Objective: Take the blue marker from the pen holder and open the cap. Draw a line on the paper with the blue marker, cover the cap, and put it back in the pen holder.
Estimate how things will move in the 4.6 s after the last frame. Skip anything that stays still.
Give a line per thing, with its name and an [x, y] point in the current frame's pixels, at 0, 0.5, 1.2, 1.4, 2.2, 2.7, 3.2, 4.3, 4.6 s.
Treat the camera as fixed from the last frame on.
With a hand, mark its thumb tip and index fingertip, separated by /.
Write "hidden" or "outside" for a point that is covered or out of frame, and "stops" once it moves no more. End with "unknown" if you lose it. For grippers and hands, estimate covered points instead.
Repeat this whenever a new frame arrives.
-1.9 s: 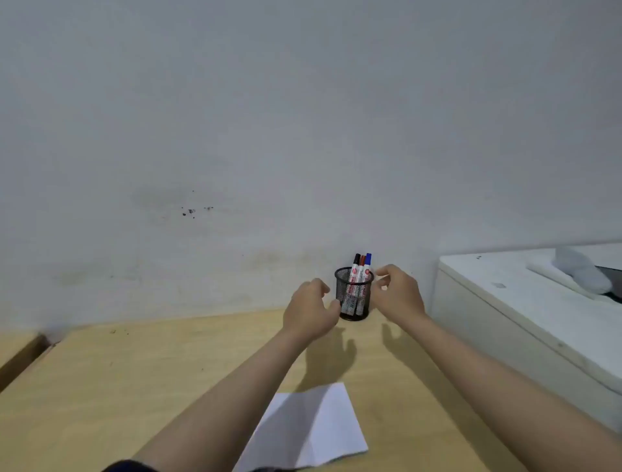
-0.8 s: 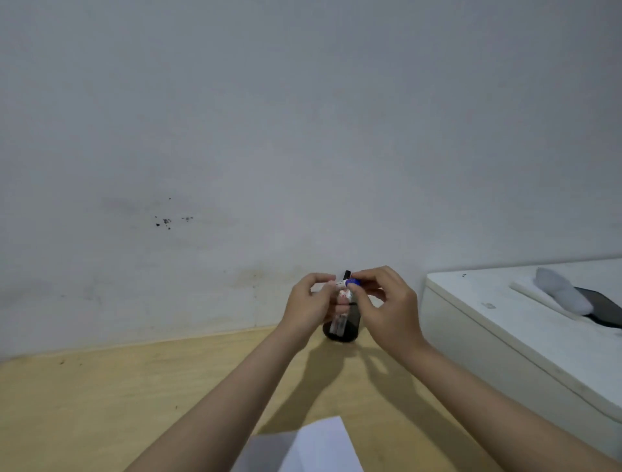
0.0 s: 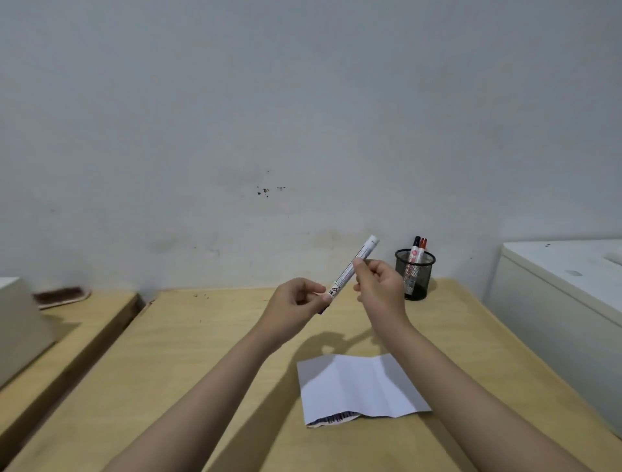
blue marker with white barrel: [352, 268] [376, 272] [411, 274] [400, 282] [367, 313] [341, 341] [335, 345] [366, 324] [385, 319]
blue marker cap: [322, 307] [320, 311] [317, 316] [315, 323] stops
left hand: [331, 294]/[325, 292] [347, 301]/[348, 311] [315, 318]/[326, 312] [310, 327]/[317, 307] [314, 371]/[297, 346] [312, 389]/[297, 370] [308, 387]/[298, 375] [304, 342]/[301, 337] [323, 323]/[328, 311]
right hand: [355, 256]/[355, 269] [352, 274]/[353, 289] [391, 272]/[384, 285] [378, 285]/[374, 297] [329, 309]/[341, 319] [306, 334]/[320, 347] [305, 342]/[316, 355] [346, 306]/[339, 313] [360, 310]/[357, 305]

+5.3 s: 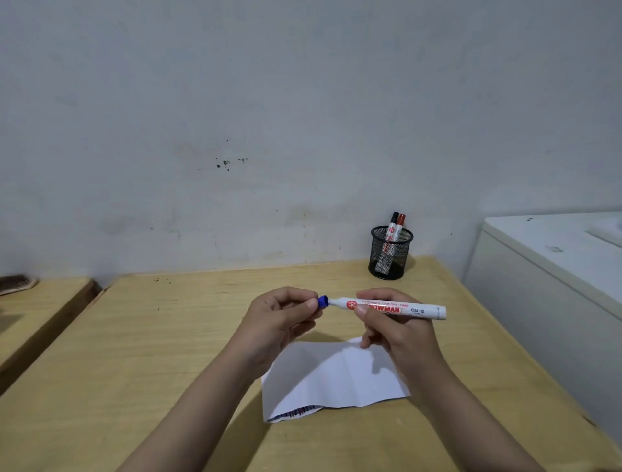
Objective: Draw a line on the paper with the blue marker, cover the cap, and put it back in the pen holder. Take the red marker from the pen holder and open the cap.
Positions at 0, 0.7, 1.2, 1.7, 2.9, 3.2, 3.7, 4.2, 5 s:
blue marker with white barrel: [387, 308] [390, 296] [369, 287] [419, 207] [395, 247] stops
blue marker cap: [322, 302] [329, 298] [340, 271] [443, 175] [400, 217] stops
red marker with white barrel: [393, 247] [393, 247] [393, 247] [393, 247] [390, 231] [374, 249] [356, 325] [380, 359] [411, 351]
red marker cap: [401, 219] [401, 219] [401, 219] [401, 219] [402, 224] [383, 282] [356, 334] [319, 407] [272, 319]
left hand: [316, 306]/[319, 300] [326, 299]/[329, 293] [350, 270]/[348, 260] [386, 230]/[378, 223] [380, 233]/[380, 233] [376, 255]/[376, 252] [337, 367]/[326, 362] [330, 411]/[336, 403] [270, 317]/[269, 314]
right hand: [355, 309]/[355, 300] [353, 303]/[347, 288] [358, 287]/[361, 277] [425, 191]/[445, 168] [400, 226]/[401, 216] [387, 286]/[383, 284] [334, 340]/[330, 342] [329, 368]/[328, 393] [376, 353]/[362, 366]

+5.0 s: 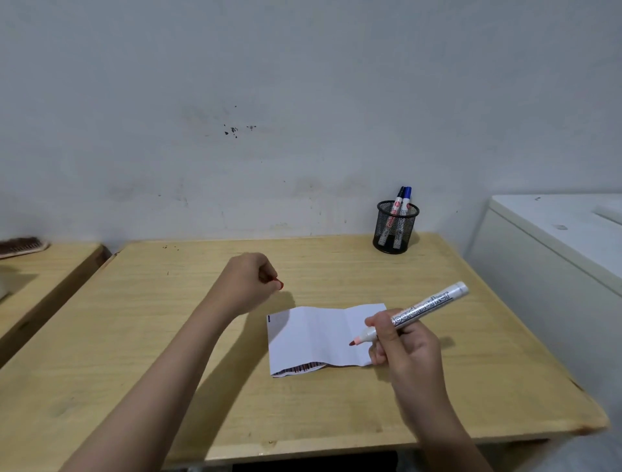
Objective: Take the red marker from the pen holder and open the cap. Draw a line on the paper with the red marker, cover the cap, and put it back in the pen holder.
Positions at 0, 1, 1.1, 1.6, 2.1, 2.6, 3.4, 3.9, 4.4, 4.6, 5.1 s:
red marker with white barrel: [413, 313] [311, 290] [311, 300] [315, 300] [311, 302] [309, 301] [339, 283] [378, 282] [396, 288] [397, 284] [386, 258]
red marker cap: [279, 283] [279, 290] [279, 291] [279, 291] [279, 291] [279, 291] [279, 291] [306, 277] [333, 284] [335, 282] [326, 273]
left hand: [277, 281]/[276, 279] [282, 341]/[269, 316] [282, 342]/[267, 318] [276, 340]/[269, 325] [275, 339]/[270, 329] [276, 338]/[271, 329] [277, 291]/[279, 281] [303, 280]/[302, 274] [329, 288]/[331, 280] [328, 284]/[333, 277] [326, 280]/[329, 270]
right hand: [380, 313]/[365, 325] [272, 286]/[283, 296] [271, 294]/[284, 304] [280, 294]/[292, 309] [275, 299]/[285, 312] [277, 303]/[288, 314] [312, 270]/[305, 269] [352, 280]/[354, 275] [359, 288]/[364, 280] [359, 285]/[361, 277] [358, 270]/[355, 265]

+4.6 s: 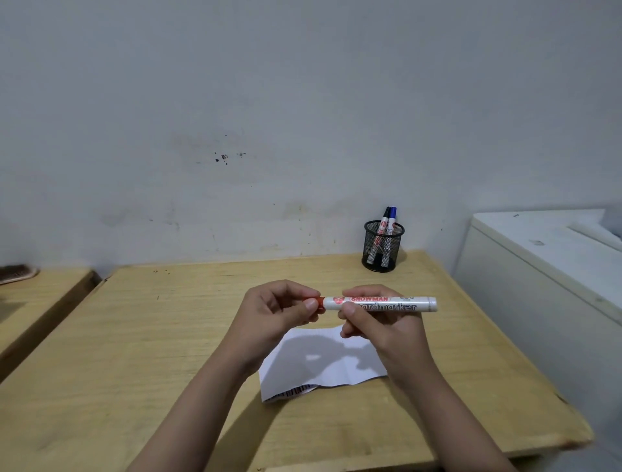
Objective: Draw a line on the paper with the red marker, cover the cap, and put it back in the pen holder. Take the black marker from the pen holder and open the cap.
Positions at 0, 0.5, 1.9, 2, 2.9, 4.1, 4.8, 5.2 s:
red marker with white barrel: [379, 304] [367, 279] [389, 240] stops
red marker cap: [320, 304] [311, 295] [394, 212] stops
black marker with white barrel: [378, 239] [378, 239] [378, 239] [381, 236] [362, 245] [367, 311] [405, 300] [381, 298]
black marker cap: [387, 212] [387, 212] [387, 212] [386, 211] [354, 277] [306, 348] [257, 313] [260, 315]
left hand: [314, 305]/[318, 298] [312, 301]/[314, 292] [384, 230]/[374, 232] [385, 229]/[374, 232] [358, 257]/[362, 254] [312, 355]/[315, 349] [252, 311]/[256, 301] [257, 316]/[252, 299]
right hand: [343, 306]/[345, 297] [341, 291]/[339, 286] [391, 219]/[392, 199] [385, 216]/[388, 203] [366, 277]/[363, 277] [330, 322]/[322, 331] [362, 301]/[362, 311] [341, 302]/[341, 314]

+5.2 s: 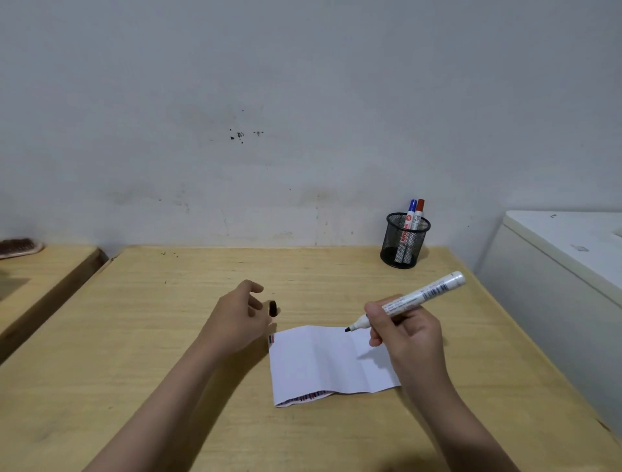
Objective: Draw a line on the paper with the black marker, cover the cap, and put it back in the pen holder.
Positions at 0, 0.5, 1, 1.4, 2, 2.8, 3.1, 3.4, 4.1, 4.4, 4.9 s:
black marker with white barrel: [409, 302] [318, 310] [316, 315] [311, 314] [325, 310] [374, 305] [390, 312] [393, 309] [405, 298] [381, 281] [456, 197]
black marker cap: [273, 308] [273, 308] [273, 308] [273, 308] [273, 308] [294, 293] [313, 291] [327, 301] [339, 295] [344, 278] [464, 169]
left hand: [270, 310]/[265, 291] [287, 367]/[269, 343] [285, 366]/[274, 343] [286, 364]/[274, 342] [285, 364]/[272, 341] [295, 294]/[290, 285] [312, 289]/[311, 281] [324, 299]/[322, 295] [335, 297]/[334, 289] [344, 275]/[340, 272] [391, 221]/[381, 222]
right hand: [367, 305]/[367, 319] [284, 302]/[290, 314] [281, 312]/[296, 329] [279, 315]/[292, 331] [289, 305]/[300, 321] [342, 298]/[346, 303] [356, 302]/[358, 303] [349, 309]/[350, 300] [362, 302]/[358, 290] [359, 306]/[372, 280] [438, 197]/[467, 149]

